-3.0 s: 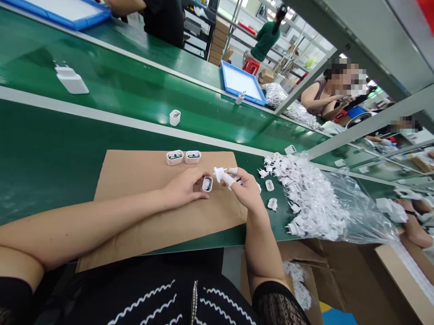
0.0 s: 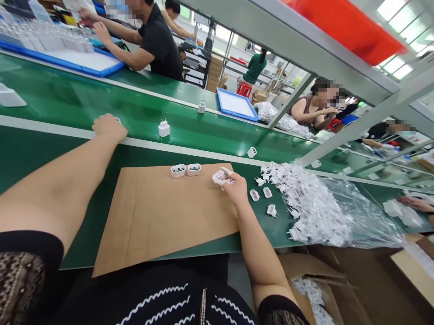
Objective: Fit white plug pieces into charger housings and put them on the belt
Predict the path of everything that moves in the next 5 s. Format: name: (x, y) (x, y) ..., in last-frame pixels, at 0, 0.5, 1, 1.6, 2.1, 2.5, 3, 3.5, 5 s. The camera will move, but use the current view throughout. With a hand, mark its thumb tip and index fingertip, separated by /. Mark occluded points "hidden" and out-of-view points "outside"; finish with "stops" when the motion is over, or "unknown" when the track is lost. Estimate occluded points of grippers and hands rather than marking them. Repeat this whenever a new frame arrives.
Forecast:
white charger housing: (117, 121) (192, 194) (192, 192) (178, 190) (168, 192) (171, 196) (172, 199) (177, 133) (93, 121)
white charger housing: (252, 153) (252, 153) (252, 153) (252, 153) (252, 153) (252, 153) (252, 153) (252, 153) (195, 193)
bunch of white plug pieces: (220, 178) (219, 183) (219, 186) (206, 187) (205, 188) (203, 189) (229, 172) (227, 176) (211, 189)
left hand: (129, 128)/(110, 117) (200, 196)/(205, 182) (204, 204)/(203, 187) (203, 198)/(200, 194) (202, 197)/(198, 196) (202, 196)/(200, 194) (203, 197)/(202, 195) (180, 137)/(175, 134) (208, 195)/(203, 194)
right hand: (217, 181)/(220, 170) (217, 185)/(220, 179) (218, 187)/(218, 181) (214, 190)/(204, 188) (209, 188)/(205, 191) (205, 189)/(205, 193) (223, 165)/(224, 165) (226, 167)/(226, 170) (213, 189)/(205, 182)

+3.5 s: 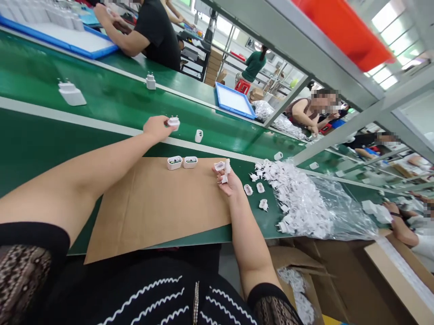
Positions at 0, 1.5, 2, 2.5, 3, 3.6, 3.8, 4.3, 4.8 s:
white charger housing: (174, 123) (87, 101) stops
white charger housing: (199, 135) (195, 182) (192, 181) (196, 184) (162, 116) (89, 105) stops
white charger housing: (174, 162) (174, 162) (174, 162) (174, 162) (174, 162) (174, 162) (179, 169) (192, 184) (182, 183)
bunch of white plug pieces: (222, 170) (207, 181) (205, 181) (208, 181) (214, 178) (213, 180) (213, 179) (208, 181) (194, 180)
left hand: (176, 128)/(171, 124) (203, 187)/(198, 186) (204, 187)/(198, 186) (203, 187)/(197, 181) (169, 121)/(164, 119) (174, 167)/(176, 147) (183, 178)/(184, 169) (188, 190)/(201, 178) (191, 189)/(190, 187)
right hand: (221, 161)/(221, 164) (208, 181)/(201, 174) (210, 185)/(199, 177) (204, 183)/(200, 174) (211, 183)/(217, 168) (209, 180)/(214, 169) (209, 179)/(208, 170) (205, 180)/(206, 172) (195, 182)/(187, 176)

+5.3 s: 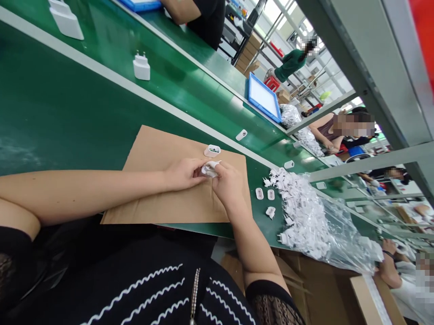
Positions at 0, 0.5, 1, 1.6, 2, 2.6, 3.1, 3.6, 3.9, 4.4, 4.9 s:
white charger housing: (207, 170) (236, 154) (217, 101) (166, 62) stops
white charger housing: (212, 151) (212, 151) (212, 151) (212, 151) (212, 151) (212, 151) (212, 151) (212, 151) (212, 151) (212, 151) (214, 165)
white charger housing: (241, 135) (241, 135) (241, 135) (231, 125) (258, 164) (225, 177) (222, 175) (227, 181) (232, 119) (211, 99) (145, 57)
bunch of white plug pieces: hidden hidden (263, 188) (261, 178) (255, 179) (228, 179) (224, 176) (235, 185) (246, 174) (242, 172) (234, 173)
left hand: (208, 178)/(213, 166) (208, 155)/(208, 142) (202, 110)/(200, 103) (216, 125)/(223, 123) (235, 167)/(231, 157) (222, 186)/(218, 179) (221, 184)/(225, 177) (221, 183)/(214, 179) (220, 124)/(212, 120) (207, 108)/(203, 92) (216, 175)/(217, 160)
right hand: (218, 176)/(208, 172) (243, 185)/(263, 175) (261, 190)/(264, 186) (263, 173)/(260, 170) (256, 173)/(254, 170) (233, 184)/(226, 174) (228, 180)/(222, 179) (232, 174)/(234, 168) (256, 166)/(249, 166) (244, 166)/(241, 166) (235, 173)/(232, 167)

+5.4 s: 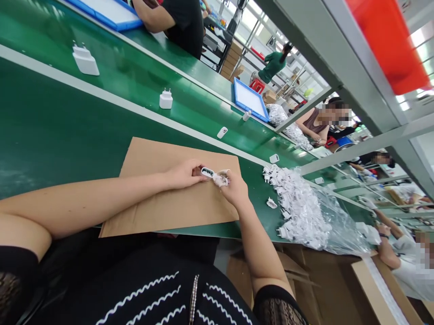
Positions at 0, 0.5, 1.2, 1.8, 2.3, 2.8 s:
white charger housing: (207, 172) (205, 171) (203, 170) (215, 135) (217, 123) (217, 123)
white charger housing: (222, 132) (222, 132) (222, 132) (222, 132) (213, 135) (204, 138)
bunch of white plug pieces: (220, 179) (213, 172) (210, 170) (223, 173) (223, 169) (226, 169)
left hand: (208, 180)/(206, 173) (209, 179)/(204, 176) (208, 179)/(203, 176) (212, 142)/(208, 140) (202, 116)/(197, 99) (207, 145)/(196, 139)
right hand: (219, 180)/(219, 175) (215, 174)/(208, 170) (213, 173)/(210, 175) (219, 173)/(224, 160) (220, 170)/(220, 166) (225, 168)/(224, 165)

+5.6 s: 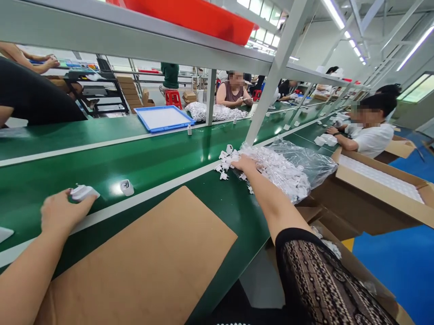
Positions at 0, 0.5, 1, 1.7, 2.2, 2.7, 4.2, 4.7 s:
white charger housing: (83, 193) (55, 210) stops
white charger housing: (127, 188) (127, 188) (127, 188) (127, 188) (127, 188) hidden outside (93, 290)
bunch of white plug pieces: hidden hidden hidden hidden hidden (217, 186) (149, 242) (162, 228)
left hand: (98, 193)/(78, 194) (110, 214)/(93, 194) (89, 254)/(94, 235) (207, 166)/(208, 163) (176, 180)/(180, 176) unknown
right hand: (230, 162)/(242, 156) (233, 177)/(232, 166) (225, 162)/(226, 155) (229, 186)/(223, 173) (219, 189)/(209, 176) (223, 188)/(215, 185) (139, 249)/(139, 232) (153, 235)/(155, 223)

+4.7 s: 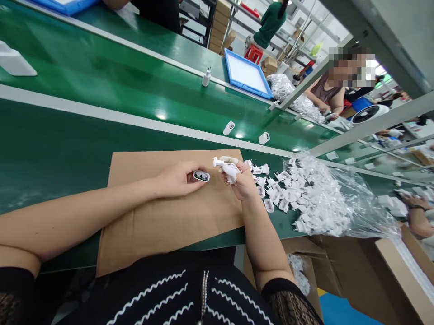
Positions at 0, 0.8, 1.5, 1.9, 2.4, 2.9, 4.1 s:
white charger housing: (201, 176) (203, 164) (192, 167) (191, 168) (197, 169) (198, 112) (168, 109)
white charger housing: (229, 128) (229, 128) (229, 128) (229, 128) (229, 128) (229, 128) (198, 175)
bunch of white plug pieces: (227, 169) (218, 175) (212, 170) (211, 169) (213, 167) (217, 170) (216, 172)
left hand: (204, 184)/(207, 176) (210, 183)/(203, 162) (203, 176)/(202, 171) (203, 176)/(203, 171) (203, 174)/(201, 171) (201, 120)/(196, 112) (204, 184)/(202, 172)
right hand: (222, 168)/(221, 161) (222, 179)/(214, 175) (214, 171)/(205, 167) (217, 173)/(208, 171) (209, 169)/(207, 162) (213, 171)/(213, 160) (211, 171)/(211, 163)

